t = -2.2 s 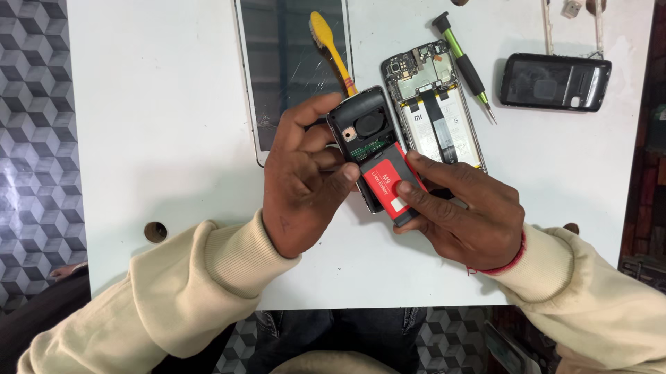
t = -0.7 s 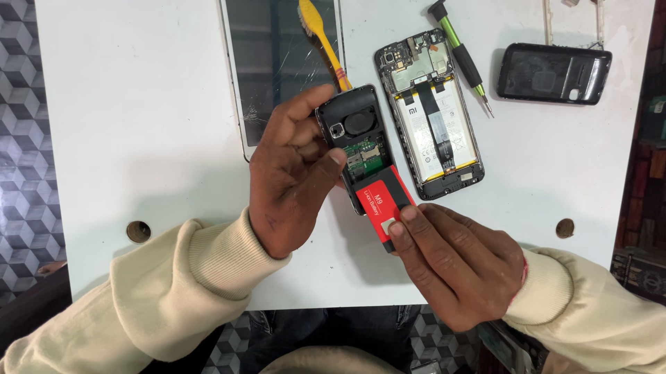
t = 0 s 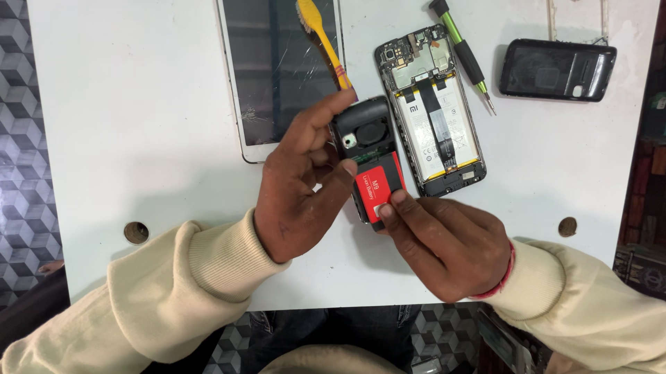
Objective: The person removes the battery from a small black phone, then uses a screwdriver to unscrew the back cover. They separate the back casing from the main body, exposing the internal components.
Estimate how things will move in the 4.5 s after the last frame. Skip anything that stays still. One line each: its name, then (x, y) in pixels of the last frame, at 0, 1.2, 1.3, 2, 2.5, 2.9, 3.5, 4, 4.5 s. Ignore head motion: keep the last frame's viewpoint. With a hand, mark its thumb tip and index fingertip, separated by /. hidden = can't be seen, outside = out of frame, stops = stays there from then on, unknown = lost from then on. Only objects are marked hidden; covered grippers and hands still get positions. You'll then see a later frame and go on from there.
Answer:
small black phone: (373, 161) (393, 174) (385, 162) (361, 161) (349, 155) (266, 76) (283, 122) (311, 127) (274, 71)
red and black battery: (380, 187) (389, 195) (385, 184) (363, 184) (356, 177) (287, 91) (283, 142) (317, 146) (296, 88)
left hand: (349, 165)/(345, 94) (375, 211)/(377, 125) (381, 204)/(359, 100) (368, 190)/(332, 99) (361, 181)/(315, 85) (294, 130)/(162, 36) (243, 100)/(245, 47) (323, 144)/(253, 54) (315, 114)/(172, 57)
right hand: (395, 220)/(388, 198) (384, 226)/(423, 165) (390, 216)/(426, 142) (408, 192)/(436, 142) (408, 190)/(418, 183) (389, 193)/(393, 166) (476, 149)/(460, 130) (532, 125)/(535, 93) (532, 129)/(543, 80)

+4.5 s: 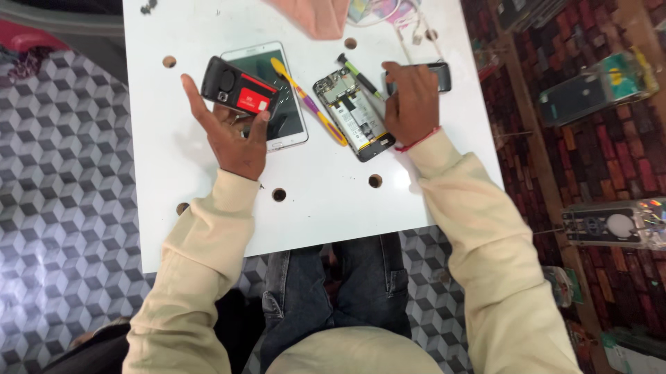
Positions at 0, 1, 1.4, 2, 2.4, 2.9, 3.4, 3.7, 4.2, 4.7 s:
small black phone: (239, 88) (283, 128) (308, 148) (319, 153) (314, 149) (312, 150) (316, 154) (315, 157) (319, 173) (320, 181)
red and black battery: (253, 96) (288, 142) (306, 162) (319, 166) (313, 163) (311, 166) (314, 170) (313, 173) (317, 180) (323, 181)
green and black screwdriver: (363, 80) (363, 80) (357, 72) (377, 86) (366, 148) (395, 151) (399, 150) (397, 148) (379, 149) (367, 146)
black phone casing: (421, 78) (421, 78) (421, 64) (421, 72) stops
opened Mi smartphone: (354, 114) (354, 114) (345, 109) stops
left hand: (267, 111)/(187, 87) (289, 134)/(275, 103) (311, 139)/(317, 128) (318, 140)/(329, 126) (323, 151)/(311, 98) (326, 151)/(314, 105) (330, 153)/(323, 117) (329, 156)/(322, 118) (332, 167)/(325, 141) (343, 181)/(311, 135)
right hand: (401, 100)/(386, 68) (377, 91)/(377, 73) (363, 94)/(372, 75) (367, 97)/(375, 93) (352, 144)/(365, 135) (371, 155)/(379, 133) (372, 150)/(381, 132) (365, 143)/(378, 128) (348, 149)/(361, 103) (341, 149)/(344, 107)

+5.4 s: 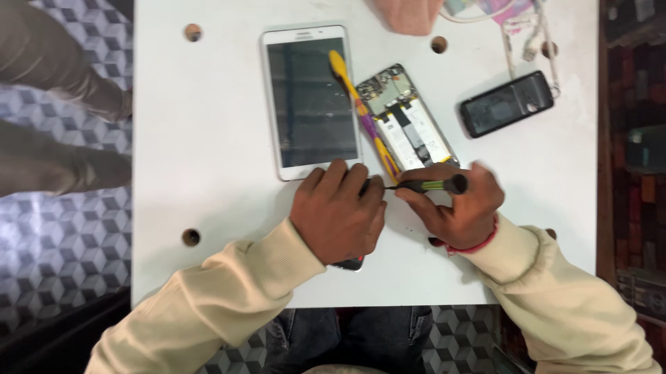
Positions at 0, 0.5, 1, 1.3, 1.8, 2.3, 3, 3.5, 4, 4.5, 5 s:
small black phone: (354, 226) (367, 232) (367, 235) (360, 247) (360, 246) (365, 244) (365, 242) (364, 241) (365, 242) (382, 246) (381, 247)
red and black battery: (353, 258) (362, 253) (362, 256) (360, 257) (355, 260) (361, 258) (361, 255) (361, 255) (362, 256) (382, 255) (381, 257)
left hand: (377, 206)/(372, 184) (371, 202)/(382, 185) (371, 202)/(388, 178) (369, 212)/(409, 179) (364, 197)/(384, 183) (371, 208)/(391, 193) (368, 207)/(388, 190) (367, 205)/(387, 191) (366, 207)/(385, 193) (372, 212)/(389, 197) (372, 209)/(389, 198)
right hand: (400, 190)/(413, 176) (394, 199)/(435, 168) (402, 201)/(433, 166) (400, 196)/(443, 163) (400, 201)/(445, 169) (411, 199)/(454, 163) (409, 203)/(440, 177) (418, 198)/(444, 176) (420, 203)/(445, 184) (414, 214)/(457, 171) (423, 199)/(448, 174)

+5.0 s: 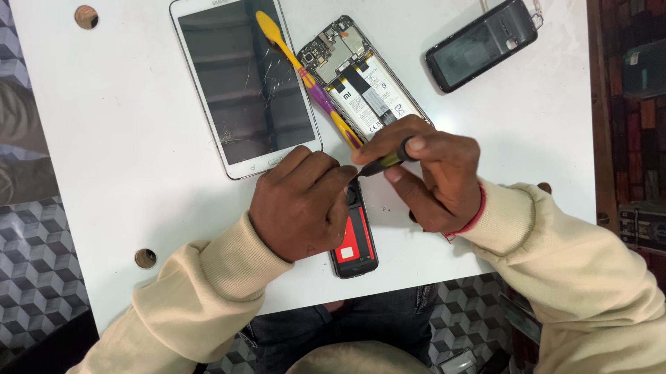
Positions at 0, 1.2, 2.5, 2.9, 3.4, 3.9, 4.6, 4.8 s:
small black phone: (350, 228) (342, 229) (338, 231) (336, 230) (342, 232) (341, 230) (338, 225) (341, 224)
green and black screwdriver: (386, 160) (382, 160) (380, 166) (380, 164) (377, 168) (378, 167) (389, 143) (386, 155)
left hand: (335, 187)/(351, 172) (330, 193)/(347, 172) (329, 199)/(348, 159) (327, 198)/(349, 136) (328, 198)/(350, 135) (325, 197)/(347, 132) (319, 191)/(344, 138) (316, 182)/(341, 139)
right hand: (386, 169)/(402, 141) (366, 185)/(407, 132) (383, 171)/(404, 150) (382, 168)/(406, 140) (372, 180)/(391, 145) (370, 182)/(395, 141) (370, 167)/(421, 110) (380, 171)/(415, 132)

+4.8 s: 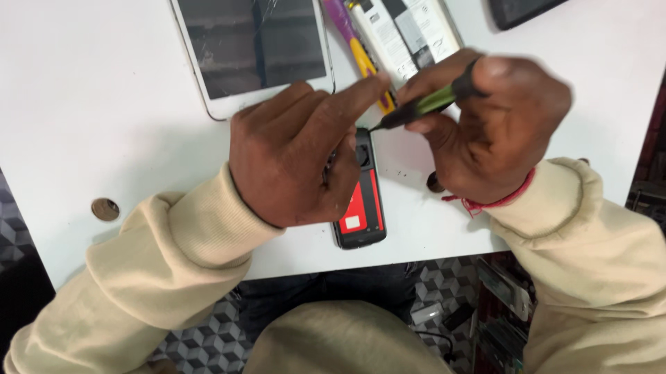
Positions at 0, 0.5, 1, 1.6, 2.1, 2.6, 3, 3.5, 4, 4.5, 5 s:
small black phone: (357, 188) (355, 192) (354, 190) (357, 201) (362, 203) (364, 186) (367, 181) (361, 188) (360, 191) stops
red and black battery: (358, 205) (356, 206) (356, 205) (363, 211) (367, 212) (368, 200) (373, 198) (366, 204) (365, 207) (360, 207) (358, 208)
green and black screwdriver: (428, 103) (421, 118) (424, 126) (406, 122) (435, 113) (450, 111) (495, 126) (490, 147) (479, 166) (478, 166) (455, 159)
left hand: (329, 133)/(371, 76) (328, 134)/(366, 68) (333, 141)/(368, 90) (324, 147)/(363, 85) (335, 175)/(367, 106) (357, 150)/(344, 129) (376, 154)/(383, 111) (371, 158)/(381, 124) (371, 162)/(381, 128) stops
right hand: (411, 125)/(484, 70) (397, 141)/(461, 85) (412, 137)/(465, 103) (394, 157)/(453, 97) (410, 128)/(484, 93) (429, 125)/(522, 91) (462, 124)/(623, 122) (479, 165)/(564, 90) (499, 175)/(464, 130) (453, 187)/(461, 117) (425, 148)/(528, 172)

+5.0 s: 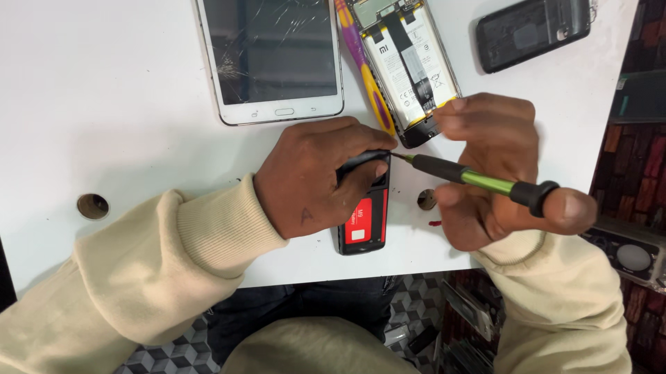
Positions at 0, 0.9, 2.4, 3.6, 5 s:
small black phone: (363, 203) (361, 206) (360, 208) (348, 195) (349, 199)
red and black battery: (363, 218) (360, 222) (358, 222) (343, 215) (346, 218)
green and black screwdriver: (473, 178) (483, 149) (463, 188) (471, 201) (463, 191)
left hand: (379, 172)/(392, 147) (379, 177)/(392, 152) (374, 176)/(390, 151) (379, 168)/(348, 148) (376, 167)/(349, 164)
right hand: (435, 166)/(555, 192) (460, 149)/(561, 121) (469, 200)/(487, 142) (506, 219)/(455, 167) (416, 186)/(468, 176)

